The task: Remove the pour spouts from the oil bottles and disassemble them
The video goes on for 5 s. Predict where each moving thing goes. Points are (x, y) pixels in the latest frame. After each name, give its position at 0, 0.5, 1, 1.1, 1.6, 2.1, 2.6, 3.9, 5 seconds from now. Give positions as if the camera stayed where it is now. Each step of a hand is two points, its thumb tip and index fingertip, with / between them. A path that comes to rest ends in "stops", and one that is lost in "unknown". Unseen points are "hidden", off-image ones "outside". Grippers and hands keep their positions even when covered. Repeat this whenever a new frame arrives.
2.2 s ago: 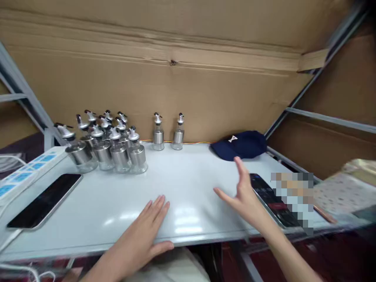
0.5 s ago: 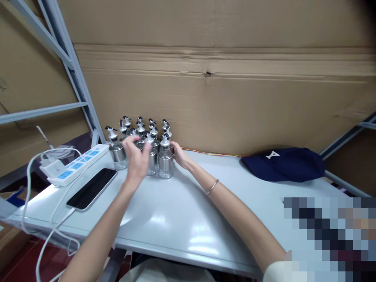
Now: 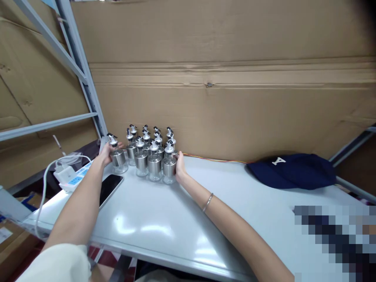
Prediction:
glass oil bottle with steel sleeve: (170, 168) (169, 168) (183, 185) (188, 191) (198, 200) (207, 208) (210, 216) (200, 196) (202, 198)
silver pour spout: (170, 148) (169, 147) (186, 162) (191, 169) (202, 177) (218, 186) (222, 194) (205, 172) (210, 176)
black spout lever: hidden hidden (185, 154) (191, 160) (202, 167) (217, 178) (223, 184) (221, 172) hidden
left hand: (114, 135)/(120, 139) (109, 130)/(114, 132) (176, 153)/(175, 140) (184, 165)/(190, 151) (203, 191)/(199, 168) (212, 211)/(210, 189) (222, 226)/(216, 197) (204, 196)/(199, 184) (208, 200)/(202, 185)

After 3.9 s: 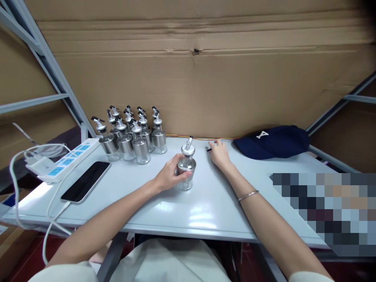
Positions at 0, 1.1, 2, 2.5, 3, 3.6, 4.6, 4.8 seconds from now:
glass oil bottle with steel sleeve: (186, 172) (189, 175) (195, 178) (196, 180) (190, 176) stops
silver pour spout: (188, 148) (192, 150) (199, 153) (201, 154) (194, 150) stops
tiny black spout cap: (191, 138) (195, 140) (203, 142) (217, 133) (216, 151) (215, 161) hidden hidden
left hand: (191, 172)/(186, 162) (194, 176)/(189, 163) (198, 179)/(196, 164) (201, 181)/(197, 167) (196, 175)/(190, 164) (195, 175)/(191, 164) (195, 175)/(191, 162) (196, 175)/(193, 154)
right hand: (214, 151)/(207, 146) (198, 140)/(191, 139) (205, 137)/(200, 145) (219, 128)/(219, 129) (218, 154)/(215, 154) (220, 161)/(215, 162) (196, 150)/(190, 143) (186, 154)/(187, 150)

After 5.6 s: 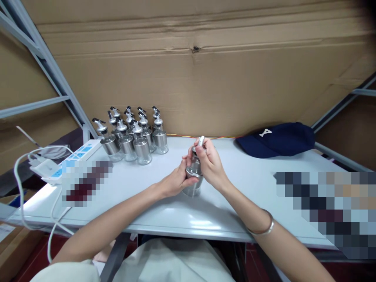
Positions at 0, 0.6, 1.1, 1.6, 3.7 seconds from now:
glass oil bottle with steel sleeve: (193, 179) (188, 173) (171, 156) (158, 147) (156, 149)
silver pour spout: (200, 146) (212, 145) (187, 148) (170, 153) hidden
round black stopper: hidden (203, 146) (185, 153) (168, 158) hidden
left hand: (199, 179)/(193, 152) (191, 173)/(189, 160) (173, 157)/(169, 148) (157, 150)/(154, 142) (90, 150)/(90, 149)
right hand: (197, 144)/(194, 147) (200, 150)/(209, 144) (181, 147)/(186, 144) (162, 156)/(166, 150) unknown

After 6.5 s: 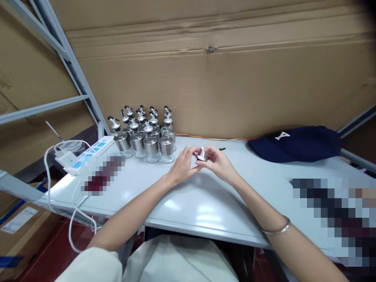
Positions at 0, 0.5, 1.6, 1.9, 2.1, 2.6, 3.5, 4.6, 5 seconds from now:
silver pour spout: (201, 154) (200, 159) (204, 155) (211, 154) (217, 157) (208, 153) (196, 147) stops
round black stopper: (200, 159) (206, 159) (213, 155) (220, 154) (224, 157) (220, 155) (229, 143) (202, 167) (203, 168)
left hand: (202, 166)/(200, 149) (196, 163)/(197, 160) (203, 145)/(196, 159) (210, 147)/(203, 158) (215, 148)/(209, 159) (212, 154)/(205, 157) (192, 148)/(193, 149) (188, 144)/(184, 137) (181, 136)/(174, 131)
right hand: (197, 163)/(199, 155) (203, 159)/(204, 158) (208, 153)/(214, 156) (211, 150)/(219, 156) (214, 147)/(220, 157) (213, 159)/(218, 166) (228, 140)/(230, 143) (204, 169)/(198, 166) (208, 168)/(200, 164)

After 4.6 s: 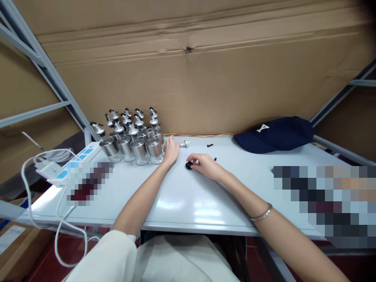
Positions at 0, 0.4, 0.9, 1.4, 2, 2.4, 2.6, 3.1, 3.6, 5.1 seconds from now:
silver pour spout: (184, 144) (184, 144) hidden hidden (179, 143) (183, 144) (183, 143) (172, 143) hidden (184, 165)
round black stopper: (189, 164) (190, 165) (191, 165) (191, 165) (191, 165) (191, 165) (191, 165) (191, 165) (191, 165) (183, 150)
left hand: (178, 143)/(174, 136) (170, 136)/(164, 131) (177, 137)/(180, 132) (175, 146)/(178, 134) (177, 147)/(182, 141) (181, 147)/(184, 135) (184, 144)/(183, 134) (190, 164)/(197, 151) (176, 148)/(178, 136) (183, 170)/(190, 158)
right hand: (193, 166)/(188, 164) (197, 164)/(189, 162) (212, 148)/(203, 148) (219, 157)/(214, 152) (219, 165)/(212, 165) (222, 165)/(213, 164) (217, 152)/(212, 147) (206, 152)/(201, 145) (214, 147)/(209, 141) (179, 145)/(176, 142)

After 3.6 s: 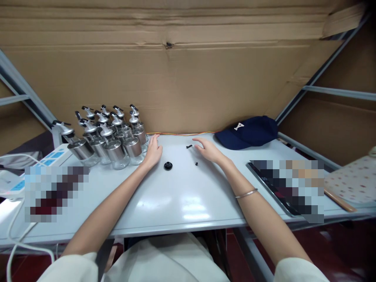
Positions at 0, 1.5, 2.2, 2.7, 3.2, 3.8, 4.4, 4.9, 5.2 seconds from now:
glass oil bottle with steel sleeve: (117, 153) (117, 153) (117, 153) (117, 153) (137, 165) (171, 185) (183, 199) (182, 196) (182, 191)
silver pour spout: hidden (166, 165) (159, 171) (164, 166) (162, 168) stops
round black stopper: (168, 166) (165, 149) stops
silver pour spout with black lever: (106, 131) (106, 131) (106, 131) (107, 129) (129, 140) (168, 159) (179, 166) (184, 170) (200, 173)
left hand: (159, 148)/(161, 136) (165, 170)/(172, 158) (115, 134)/(101, 121) (115, 134)/(103, 126) unknown
right hand: (195, 146)/(191, 140) (161, 145)/(159, 142) (161, 171)/(161, 163) (169, 170)/(164, 161) (172, 144)/(170, 143) (179, 152)/(172, 151) (177, 166)/(168, 175) (184, 171)/(171, 174) (201, 177)/(185, 160)

